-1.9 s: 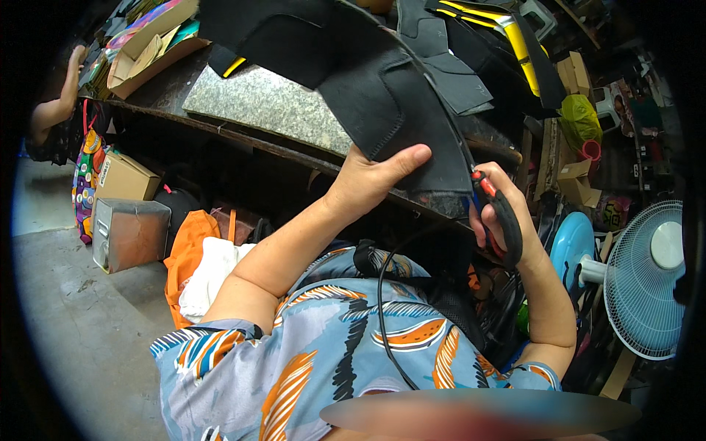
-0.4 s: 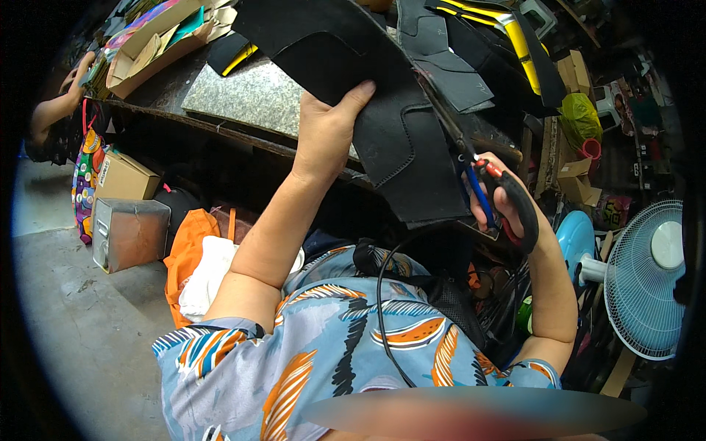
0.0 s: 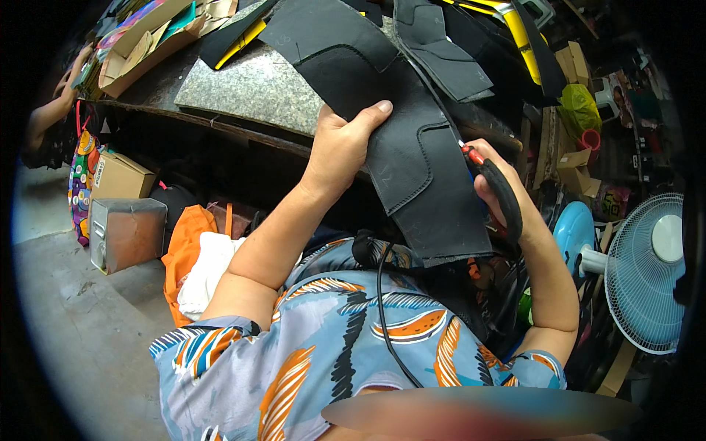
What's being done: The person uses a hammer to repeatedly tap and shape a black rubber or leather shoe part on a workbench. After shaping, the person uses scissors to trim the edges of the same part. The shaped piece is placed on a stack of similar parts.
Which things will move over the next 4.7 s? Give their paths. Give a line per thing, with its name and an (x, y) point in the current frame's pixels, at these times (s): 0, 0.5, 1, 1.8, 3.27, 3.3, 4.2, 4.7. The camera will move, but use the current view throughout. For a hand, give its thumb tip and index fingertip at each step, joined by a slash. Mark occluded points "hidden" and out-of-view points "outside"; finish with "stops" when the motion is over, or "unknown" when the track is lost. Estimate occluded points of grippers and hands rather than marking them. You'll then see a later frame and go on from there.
scissors with red and blue handles: (467, 151) (470, 155) (469, 154) (473, 155) (476, 150) (477, 149) (471, 125) (467, 105)
black leather shoe part with yellow lining: (392, 110) (401, 112) (407, 124) (421, 141) (431, 174) (431, 179) (428, 196) (400, 186)
left hand: (387, 106)/(386, 92) (394, 115)/(395, 110) (390, 105)/(391, 94) (400, 120)/(397, 101) (423, 145)/(423, 123) (428, 149)/(429, 128) (430, 174)/(441, 154) (405, 151)/(408, 130)
right hand: (462, 175)/(457, 156) (464, 177)/(455, 161) (471, 178)/(457, 158) (461, 181)/(454, 150) (468, 175)/(462, 152) (469, 174)/(463, 149) (479, 142)/(459, 144) (490, 124)/(459, 135)

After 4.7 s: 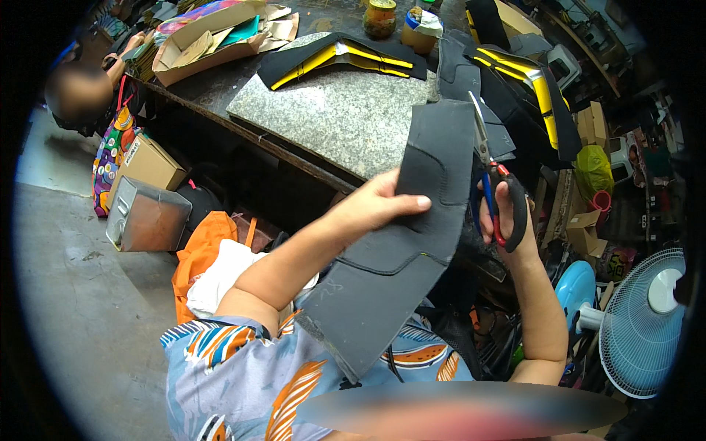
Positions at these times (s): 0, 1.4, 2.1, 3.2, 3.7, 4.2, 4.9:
scissors with red and blue handles: (491, 165) (558, 182) (519, 171) (502, 214) (487, 218) stops
black leather shoe part with yellow lining: (425, 229) (306, 77) stops
black leather shoe part marked 72: (463, 79) (469, 121) (447, 140) (402, 89) (373, 83) (378, 76) (395, 93)
left hand: (433, 199)/(437, 181) (448, 121)/(495, 124) (424, 47)/(420, 24) (446, 153)/(446, 149) (440, 146)/(439, 138) (443, 151)/(444, 150) (458, 192)/(456, 194)
right hand: (508, 184)/(480, 191) (567, 206)/(537, 191) (504, 187)/(502, 171) (502, 241)/(488, 212) (482, 247)/(482, 219) (478, 247)/(487, 226) (476, 240)/(482, 219)

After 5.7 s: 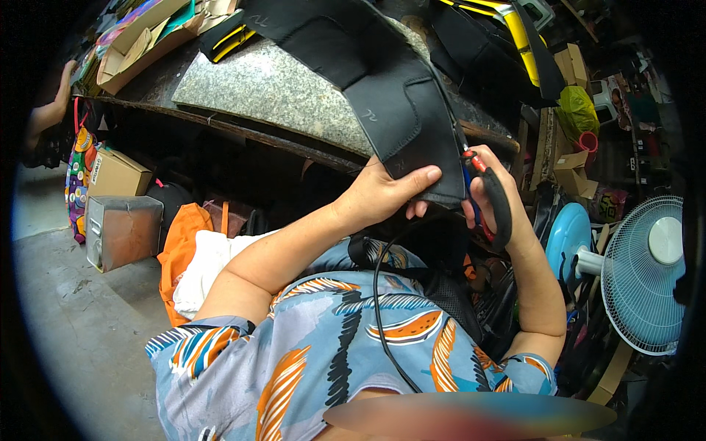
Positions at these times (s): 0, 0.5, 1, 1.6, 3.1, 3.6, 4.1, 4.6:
scissors with red and blue handles: (468, 157) (486, 160) (475, 163) (467, 168) (470, 157) (470, 153) (472, 149) (476, 135)
black leather shoe part marked 72: (364, 61) (390, 94) (379, 95) (382, 107) (404, 125) (416, 146) (424, 178) (432, 204)
left hand: (438, 173)/(440, 175) (326, 83)/(349, 77) (366, 88)/(358, 73) (369, 87)/(368, 84) (396, 106)/(387, 99) (412, 124)/(408, 103) (433, 155)/(435, 135) (444, 185)/(451, 162)
right hand: (461, 175)/(459, 163) (510, 184)/(465, 165) (467, 186)/(459, 162) (456, 194)/(460, 167) (461, 175)/(452, 161) (465, 173)/(451, 157) (474, 164)/(456, 155) (482, 152)/(465, 149)

